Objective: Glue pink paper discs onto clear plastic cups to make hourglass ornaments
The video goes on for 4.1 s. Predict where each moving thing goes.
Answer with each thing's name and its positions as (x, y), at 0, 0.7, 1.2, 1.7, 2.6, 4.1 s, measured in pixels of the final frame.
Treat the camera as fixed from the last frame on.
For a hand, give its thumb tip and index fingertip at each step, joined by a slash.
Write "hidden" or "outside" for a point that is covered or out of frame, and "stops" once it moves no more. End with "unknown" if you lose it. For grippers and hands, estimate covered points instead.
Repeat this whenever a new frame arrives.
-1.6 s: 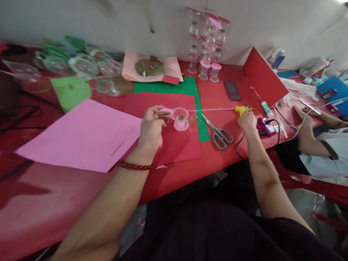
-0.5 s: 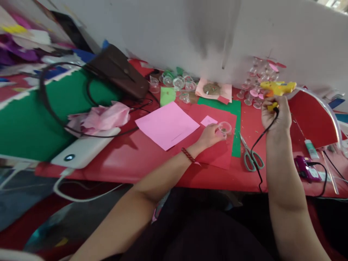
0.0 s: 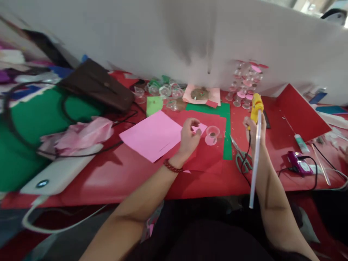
yellow hot glue gun: (257, 107) (261, 114) (260, 115) (255, 115) (232, 124) (225, 128)
left hand: (201, 132)/(201, 126) (271, 141)/(258, 151) (270, 141)/(261, 152) (210, 140)/(205, 128) (208, 134)/(206, 131) (210, 134)/(208, 133)
right hand: (245, 120)/(253, 113) (248, 121)/(256, 118) (249, 122)/(254, 119) (243, 120)/(245, 119) (228, 131)/(226, 135) (222, 133)/(226, 143)

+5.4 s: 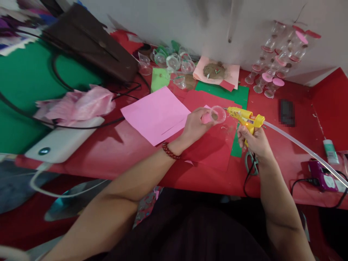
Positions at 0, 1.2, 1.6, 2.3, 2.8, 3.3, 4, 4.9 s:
yellow hot glue gun: (246, 119) (246, 118) (245, 119) (243, 121) (241, 121) (239, 123) stops
clear plastic cup hourglass with pink base: (216, 115) (214, 113) (212, 110) (209, 108) (210, 107) (210, 108) (212, 109) (216, 114)
left hand: (214, 121)/(214, 117) (214, 119)/(211, 115) (211, 118)/(210, 113) (212, 113)/(210, 110) (212, 113)/(208, 109) (212, 114)/(208, 109) (213, 116)/(209, 110) (214, 119)/(212, 115)
right hand: (239, 124)/(240, 136) (240, 126)/(240, 136) (239, 126)/(240, 136) (235, 128)/(239, 137) (232, 130)/(238, 140) (230, 133)/(238, 143) stops

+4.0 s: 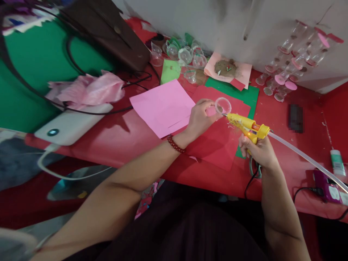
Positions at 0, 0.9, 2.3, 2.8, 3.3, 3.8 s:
yellow hot glue gun: (247, 125) (247, 125) (246, 126) (247, 127) (247, 128) (292, 130)
clear plastic cup hourglass with pink base: (221, 107) (224, 113) (224, 114) (223, 111) stops
left hand: (220, 115)/(217, 108) (222, 117)/(221, 114) (221, 119)/(221, 114) (222, 117)/(219, 113) (221, 118)/(219, 113) (225, 119)/(223, 113)
right hand: (238, 135)/(244, 146) (239, 135)/(243, 145) (239, 136)/(243, 145) (239, 136)/(244, 146) (240, 137)/(244, 145) (275, 134)/(283, 138)

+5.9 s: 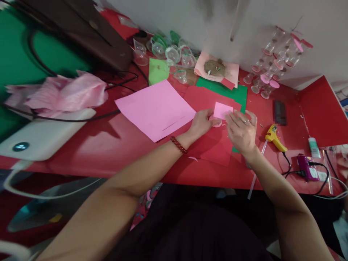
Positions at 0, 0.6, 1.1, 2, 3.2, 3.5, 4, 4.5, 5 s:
clear plastic cup hourglass with pink base: (217, 120) (214, 121) (214, 121) (217, 122) (227, 123) (231, 124) (232, 128) (231, 130) (231, 124)
small pink paper square: (222, 111) (215, 111) (217, 109) (220, 111) (232, 109) (237, 111) (238, 116) (238, 119) (234, 111)
left hand: (222, 120)/(218, 119) (218, 119)/(216, 119) (216, 121)/(215, 118) (221, 124)/(216, 117) (231, 129)/(226, 116) (230, 134)/(228, 109) (231, 142)/(236, 113) (230, 142)/(234, 115) (227, 141)/(228, 109)
right hand: (228, 122)/(221, 115) (212, 126)/(210, 108) (208, 127)/(209, 108) (235, 120)/(232, 106) (222, 141)/(234, 107) (225, 132)/(242, 108) (223, 138)/(235, 114) (224, 139)/(235, 117) (230, 138)/(236, 107)

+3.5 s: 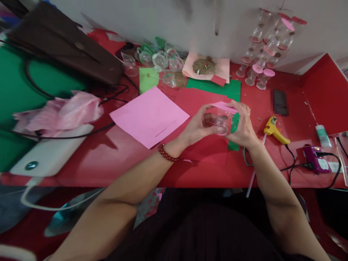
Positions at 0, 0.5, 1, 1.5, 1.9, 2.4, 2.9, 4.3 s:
clear plastic cup hourglass with pink base: (221, 122) (222, 126) (221, 128) (221, 121) (221, 125) (223, 126) (221, 128) (217, 130)
small pink paper square: (225, 107) (226, 112) (226, 116) (222, 107) (224, 111) (224, 112) (222, 114) (219, 118)
left hand: (221, 132)/(217, 106) (222, 140)/(223, 109) (221, 141)/(222, 112) (218, 139)/(216, 106) (218, 143)/(217, 109) (217, 149)/(218, 107) (211, 117)/(215, 116) (213, 119)/(217, 115)
right hand: (217, 131)/(228, 103) (215, 137)/(222, 110) (216, 138)/(223, 113) (223, 136)/(223, 102) (234, 116)/(227, 111) (235, 115)/(230, 118) (232, 117)/(228, 118) (229, 121)/(223, 123)

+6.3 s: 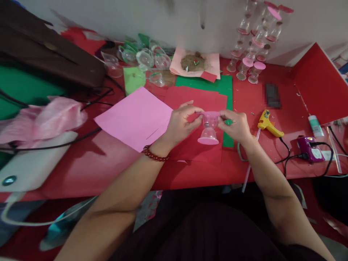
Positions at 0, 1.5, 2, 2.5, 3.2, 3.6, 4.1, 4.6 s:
yellow hot glue gun: (267, 123) (277, 120) (278, 121) (285, 131) stops
clear plastic cup hourglass with pink base: (209, 129) (205, 115) (198, 105) (211, 126) (209, 127) (209, 129) (214, 127) (206, 126)
small pink paper square: (211, 115) (201, 103) (193, 93) (212, 114) (210, 113) (209, 113) (211, 114) (207, 114)
left hand: (205, 116)/(204, 116) (192, 107)/(190, 110) (185, 99)/(184, 104) (206, 113)/(200, 119) (205, 117)/(204, 115) (207, 121)/(206, 115) (207, 128)/(206, 103) (204, 122)/(210, 105)
right hand: (219, 119)/(215, 121) (274, 127)/(279, 121) (279, 125)/(286, 121) (224, 116)/(220, 113) (217, 120)/(216, 122) (216, 120)/(214, 120) (222, 117)/(213, 114) (219, 117)/(214, 115)

